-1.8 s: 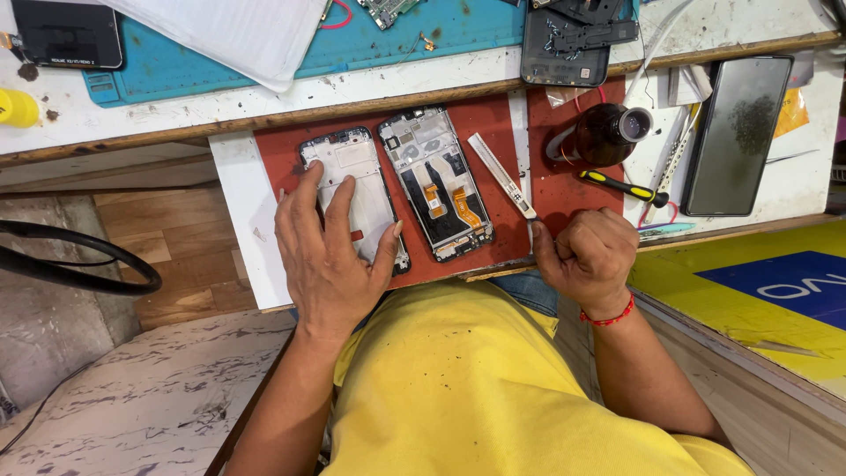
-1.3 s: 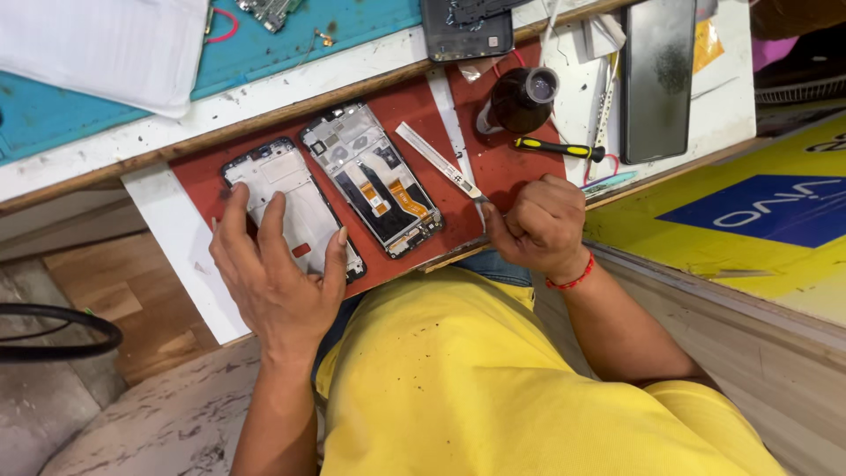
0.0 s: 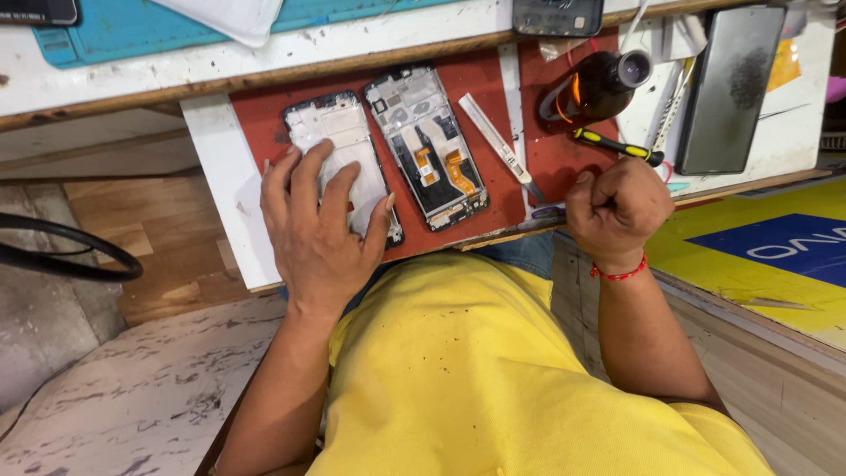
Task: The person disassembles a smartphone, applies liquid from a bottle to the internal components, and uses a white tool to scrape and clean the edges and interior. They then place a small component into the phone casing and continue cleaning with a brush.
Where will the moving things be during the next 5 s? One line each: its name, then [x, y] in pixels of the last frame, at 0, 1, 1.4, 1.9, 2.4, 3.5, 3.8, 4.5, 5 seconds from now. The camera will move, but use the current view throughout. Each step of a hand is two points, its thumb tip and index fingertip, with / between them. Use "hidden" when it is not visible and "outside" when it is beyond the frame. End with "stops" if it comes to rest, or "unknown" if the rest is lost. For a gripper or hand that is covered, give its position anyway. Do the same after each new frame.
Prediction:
left hand: [385, 201]/[355, 172] [382, 196]/[353, 171] [384, 196]/[354, 169] [392, 196]/[359, 169] [393, 196]/[360, 165] [326, 172]/[307, 173] [323, 172]/[310, 178] stops
right hand: [590, 170]/[601, 197] [581, 175]/[598, 206] [579, 173]/[597, 205] [584, 169]/[598, 197] [586, 163]/[599, 188] [591, 152]/[608, 179] [594, 153]/[609, 179] [484, 220]/[476, 189] [481, 215]/[477, 191]

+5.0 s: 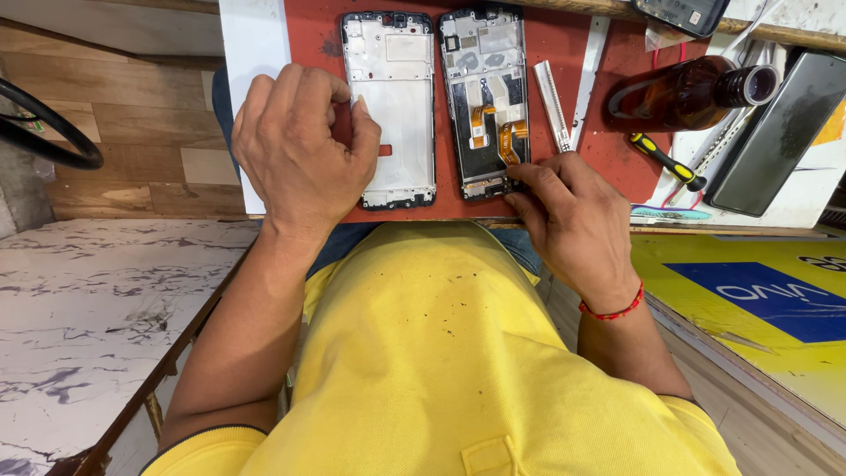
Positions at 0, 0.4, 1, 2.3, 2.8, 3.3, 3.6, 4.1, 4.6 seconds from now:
phone assembly with orange flex cables: [485, 103] [485, 103] [485, 103] [485, 103] [485, 103] [485, 103] [487, 105] [497, 109] [512, 135]
left hand: [354, 108]/[341, 111] [356, 105]/[342, 113] [359, 103]/[342, 110] [358, 103]/[346, 111] [357, 102]/[345, 110] [357, 104]/[345, 113] [358, 105]/[346, 114] [358, 105]/[347, 114] [430, 134]/[400, 75]
right hand: [510, 196]/[514, 170] [562, 172]/[583, 167] [509, 178]/[528, 171] [521, 178]/[535, 188] [515, 179]/[532, 187] [510, 183]/[532, 173] [463, 200]/[526, 131] [486, 198]/[536, 122] [519, 219]/[571, 134]

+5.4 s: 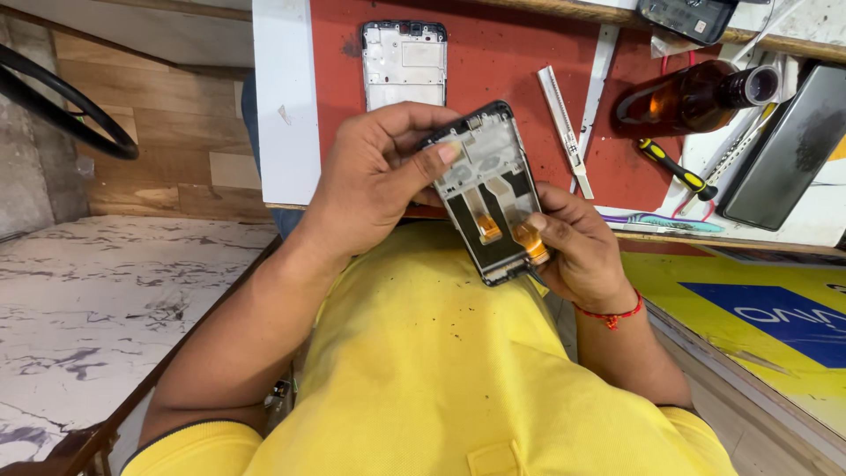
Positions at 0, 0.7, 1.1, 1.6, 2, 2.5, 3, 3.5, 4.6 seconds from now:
phone assembly with orange flex cables: [489, 194] [487, 212] [491, 234] [497, 237] [439, 224] [408, 224] [449, 250] [438, 250] [428, 274]
perforated metal tweezers: [730, 155] [730, 155] [730, 155] [730, 155] [730, 155] [730, 155] [714, 198] [693, 252] [632, 237]
left hand: [454, 151]/[464, 124] [465, 150]/[465, 132] [457, 149]/[460, 140] [454, 145]/[456, 144] [359, 146]/[457, 118] [336, 131]/[433, 138] [395, 143]/[483, 150] [390, 146]/[475, 155] [371, 162]/[470, 176]
right hand: [535, 220]/[511, 200] [510, 261]/[495, 218] [534, 275]/[494, 207] [542, 272]/[494, 213] [470, 275]/[452, 226] [734, 203]/[742, 205] [704, 175]/[723, 170] [644, 241]/[700, 243] [550, 220]/[569, 209]

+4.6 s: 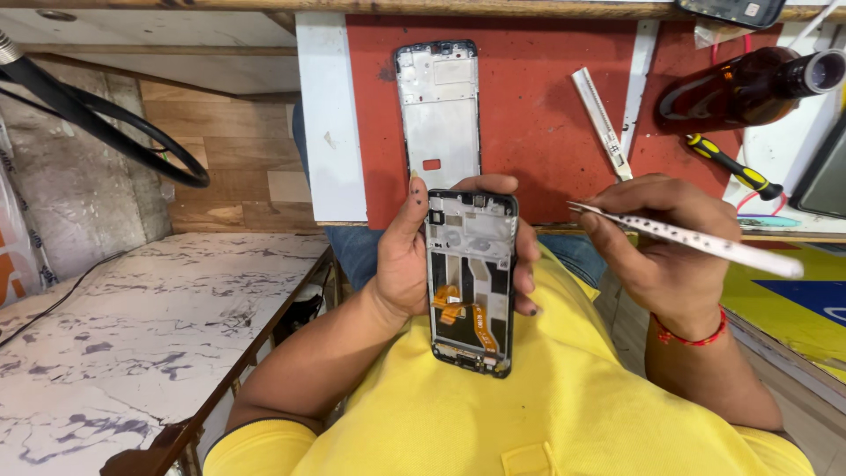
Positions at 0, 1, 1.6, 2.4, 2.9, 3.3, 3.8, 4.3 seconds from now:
phone assembly with orange flex cables: [472, 282] [497, 299] [496, 301] [496, 304] [495, 303] [497, 301] stops
perforated metal tweezers: [687, 238] [642, 231] [629, 234] [636, 233] [633, 231] [627, 247] [606, 249] [591, 267]
left hand: [412, 177]/[509, 184] [446, 186]/[530, 189] [449, 189]/[532, 192] [451, 190]/[537, 196] [454, 191]/[536, 197] [455, 193]/[532, 196] [453, 195]/[524, 196] [459, 192]/[524, 199]
right hand: [596, 223]/[616, 210] [564, 219]/[571, 207] [554, 221]/[565, 217] [557, 218]/[571, 214] [553, 221]/[567, 214] [547, 225]/[564, 222] [535, 225]/[550, 222] [531, 242]/[543, 232]

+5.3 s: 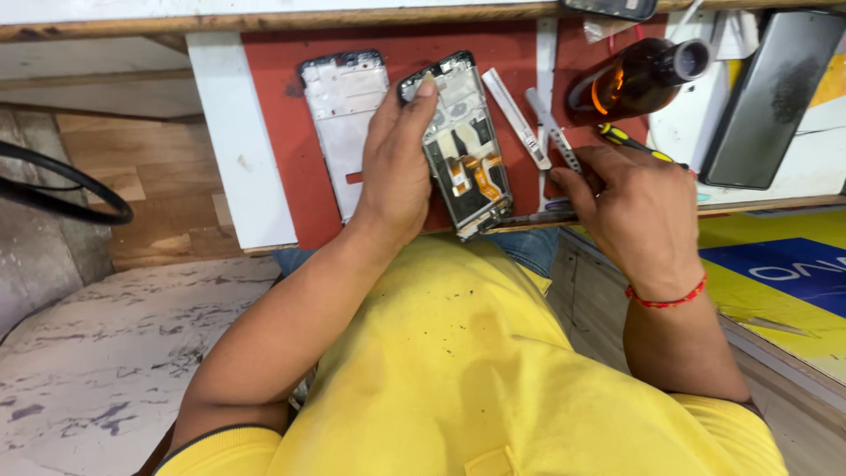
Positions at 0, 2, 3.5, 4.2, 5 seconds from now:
phone assembly with orange flex cables: [457, 145] [460, 95] stops
glue tube with black nozzle: hidden [729, 162] [402, 126] [381, 168] [370, 145]
left hand: [425, 83]/[446, 78] [359, 206]/[350, 176] [323, 176]/[312, 165] [327, 184]/[311, 176] [300, 175]/[285, 147]
right hand: [559, 175]/[577, 166] [636, 153]/[733, 96] [393, 139]/[394, 117] [395, 181]/[389, 155] [377, 154]/[356, 126]

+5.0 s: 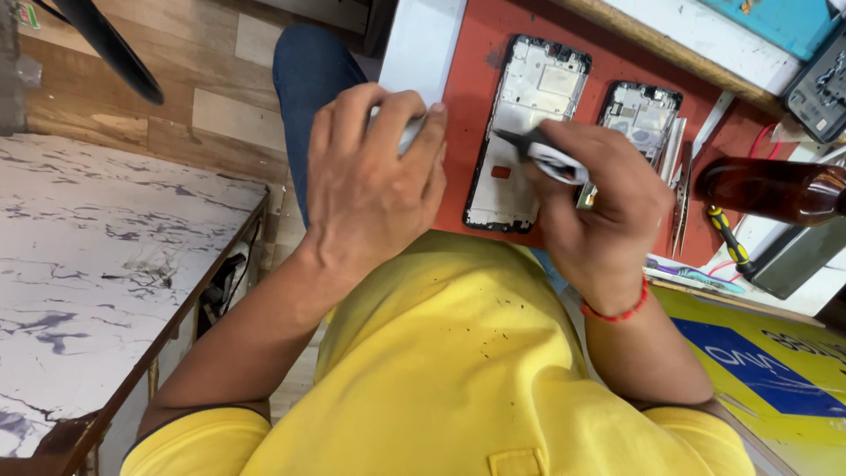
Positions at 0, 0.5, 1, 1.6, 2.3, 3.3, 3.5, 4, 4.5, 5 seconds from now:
glue tube with black nozzle: [547, 156] [495, 169] [530, 183] [583, 152] [559, 126] [616, 141] [617, 200] [599, 201] [581, 196] [625, 155]
left hand: [436, 149]/[438, 113] [439, 157]/[435, 127] [492, 210]/[490, 183] [470, 144]/[418, 173] [486, 162]/[486, 136] [479, 159]/[483, 137] [472, 174]/[431, 182] [495, 206]/[476, 154] [479, 193]/[469, 156] [462, 191]/[458, 150]
right hand: [540, 165]/[553, 135] [507, 178]/[496, 140] [528, 199]/[523, 171] [568, 160]/[587, 129] [556, 134]/[567, 111] [590, 145]/[614, 121] [609, 211]/[616, 191] [585, 215]/[595, 196] [572, 212]/[587, 181] [606, 171]/[638, 147]

